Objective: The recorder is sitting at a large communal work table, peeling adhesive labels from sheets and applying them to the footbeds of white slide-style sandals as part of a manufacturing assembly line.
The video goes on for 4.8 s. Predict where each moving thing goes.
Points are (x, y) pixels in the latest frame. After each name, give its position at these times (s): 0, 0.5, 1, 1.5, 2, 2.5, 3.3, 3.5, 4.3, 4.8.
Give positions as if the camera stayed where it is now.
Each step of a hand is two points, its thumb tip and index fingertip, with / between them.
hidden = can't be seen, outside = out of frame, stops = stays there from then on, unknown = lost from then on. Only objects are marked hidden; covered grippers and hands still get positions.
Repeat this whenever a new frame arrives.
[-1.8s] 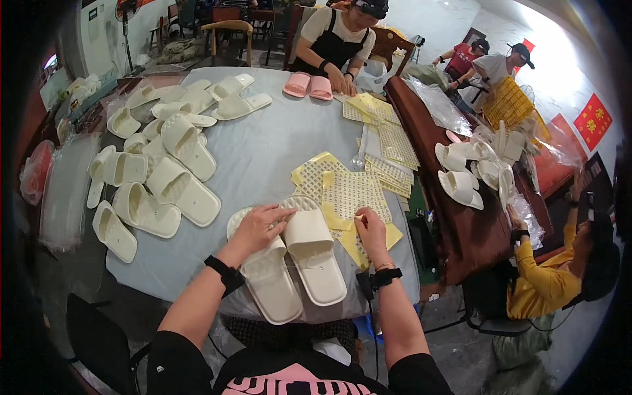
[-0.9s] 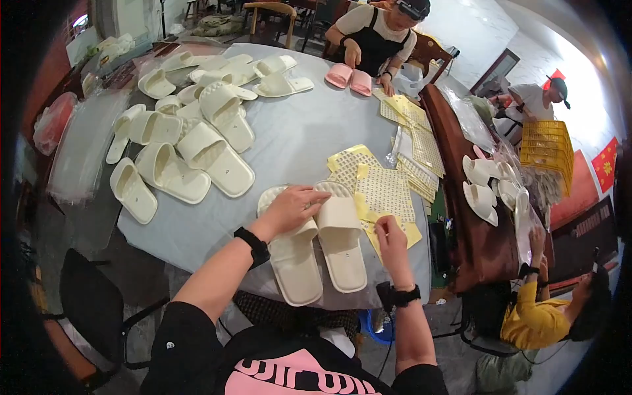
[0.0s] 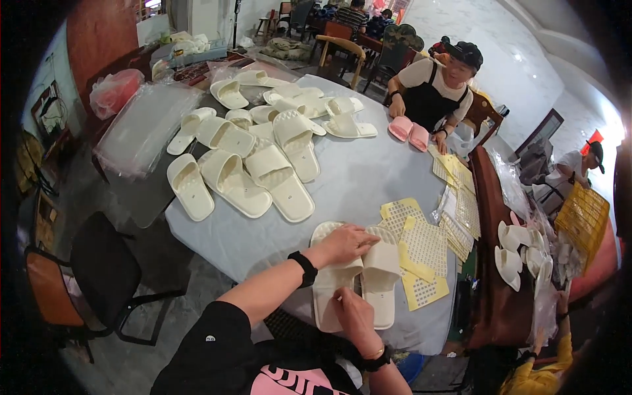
white slide sandal: (332, 278) (332, 278) (331, 282) (335, 297) (302, 110) hidden hidden hidden hidden hidden
white slide sandal: (380, 275) (380, 275) (377, 279) (382, 291) (293, 170) hidden hidden hidden hidden hidden
white slide sandal: hidden hidden hidden hidden hidden (535, 262) (535, 262) (535, 262) (442, 234) (327, 252)
white slide sandal: hidden hidden hidden (546, 276) (546, 276) (546, 276) (542, 275) (546, 279) (511, 228) (385, 256)
left hand: (368, 248)/(378, 238) (366, 248)/(377, 238) (360, 248)/(358, 243) (360, 264)/(362, 261) (264, 125)/(264, 115) (325, 285)/(330, 262) (328, 294)/(334, 277) (325, 297)/(333, 279) (350, 288)/(346, 255) (316, 260)/(295, 233)
right hand: (336, 300)/(339, 297) (336, 296)/(339, 290) (409, 310)/(409, 306) (405, 308)/(406, 306) (401, 306)/(404, 302) (397, 304)/(398, 299) (532, 291)/(526, 287) (537, 286)/(534, 283) (522, 276)/(515, 266) (394, 297)/(391, 290)

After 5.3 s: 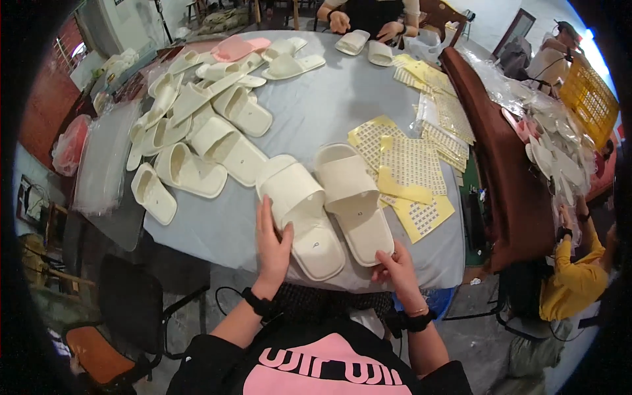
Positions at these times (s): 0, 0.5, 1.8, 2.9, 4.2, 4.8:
left hand: (288, 225)/(268, 195) (335, 203)/(347, 178) (339, 199)/(348, 177) (332, 193)/(342, 173) (320, 188)/(328, 169) (329, 193)/(339, 174)
right hand: (379, 250)/(377, 243) (376, 253)/(388, 233) (360, 219)/(356, 210) (380, 219)/(382, 213) (459, 263)/(457, 264) (469, 280)/(471, 284)

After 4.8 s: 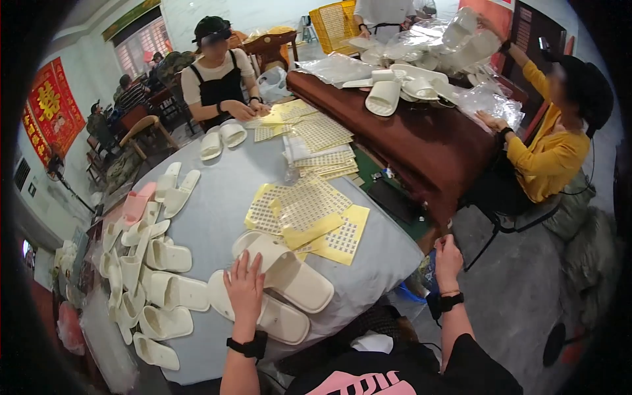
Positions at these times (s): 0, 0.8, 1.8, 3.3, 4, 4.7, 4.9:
left hand: (262, 275)/(258, 256) (265, 274)/(261, 254) (267, 274)/(262, 254) (276, 275)/(268, 255) (271, 275)/(264, 256) stops
right hand: (438, 241)/(443, 242) (384, 240)/(386, 236) (316, 247)/(312, 245) (327, 193)/(325, 190) (345, 217)/(342, 211) (345, 214)/(337, 206) (345, 216)/(342, 210)

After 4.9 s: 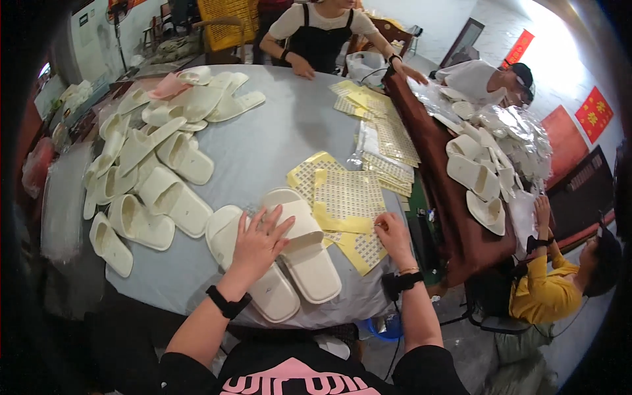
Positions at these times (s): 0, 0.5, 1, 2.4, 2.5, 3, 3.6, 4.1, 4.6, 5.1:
white slide sandal: (254, 266) (254, 266) (254, 266) (254, 266) (254, 266) (254, 266) (234, 264) (134, 193) hidden hidden
white slide sandal: (302, 246) (302, 246) (302, 246) (302, 246) (302, 246) (302, 246) (255, 246) (144, 214) (139, 240) (139, 240)
left hand: (286, 241)/(293, 219) (286, 241)/(293, 219) (287, 241)/(293, 219) (293, 238)/(297, 215) (294, 238)/(297, 214) (292, 239)/(302, 215) (226, 245)/(231, 219) (146, 207)/(129, 184) (272, 285)/(268, 264) (269, 286)/(265, 265)
right hand: (377, 228)/(378, 221) (378, 228)/(380, 223) (378, 226)/(380, 223) (326, 257)/(327, 250) (336, 255)/(333, 250) (359, 268)/(357, 266) (357, 272)/(354, 266) (356, 271)/(355, 269) (353, 270)/(352, 263) (476, 224)/(481, 220)

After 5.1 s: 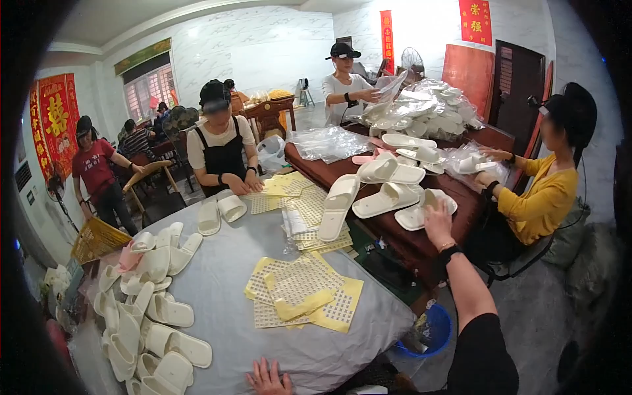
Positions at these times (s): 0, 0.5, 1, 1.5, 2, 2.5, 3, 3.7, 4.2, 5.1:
white slide sandal: (425, 210) (454, 221) (439, 237) (298, 345) stops
white slide sandal: (387, 200) (399, 210) (408, 275) (277, 370) (262, 365) (269, 367) stops
left hand: (286, 376)/(272, 362) (288, 373)/(275, 361) (293, 371)/(274, 355) (254, 380)/(248, 365) (258, 377)/(233, 361) (277, 366)/(257, 347) (297, 349)/(280, 322) (298, 345)/(281, 320) stops
right hand: (425, 216)/(428, 209) (461, 222)/(466, 212) (452, 240)/(455, 212) (318, 348)/(316, 337) (320, 349)/(311, 337) (322, 345)/(314, 334) (325, 342)/(317, 334) (308, 382)/(298, 380) stops

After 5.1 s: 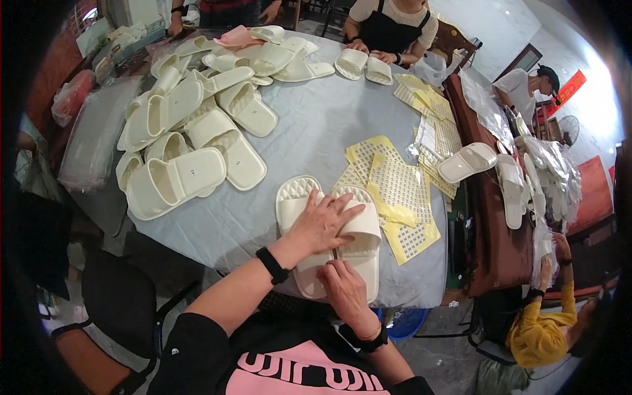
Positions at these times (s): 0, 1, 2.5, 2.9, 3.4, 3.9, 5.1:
white slide sandal: (357, 243) (357, 243) (357, 243) (333, 235) (226, 65) hidden hidden
white slide sandal: (305, 238) (305, 238) (305, 238) (286, 226) (207, 101) hidden hidden
white slide sandal: (467, 162) (467, 162) (467, 162) (467, 162) (467, 162) (467, 162) (495, 192)
left hand: (350, 241)/(361, 205) (336, 240)/(352, 204) (295, 244)/(298, 224) (325, 249)/(322, 225) (196, 62)/(207, 57) (303, 255)/(305, 234) (304, 261)/(308, 241)
right hand: (324, 279)/(323, 274) (453, 307)/(450, 308) (386, 266)/(385, 264) (381, 269)/(381, 266) (378, 269)/(377, 266) (382, 260)/(380, 253) (505, 217)/(506, 220)

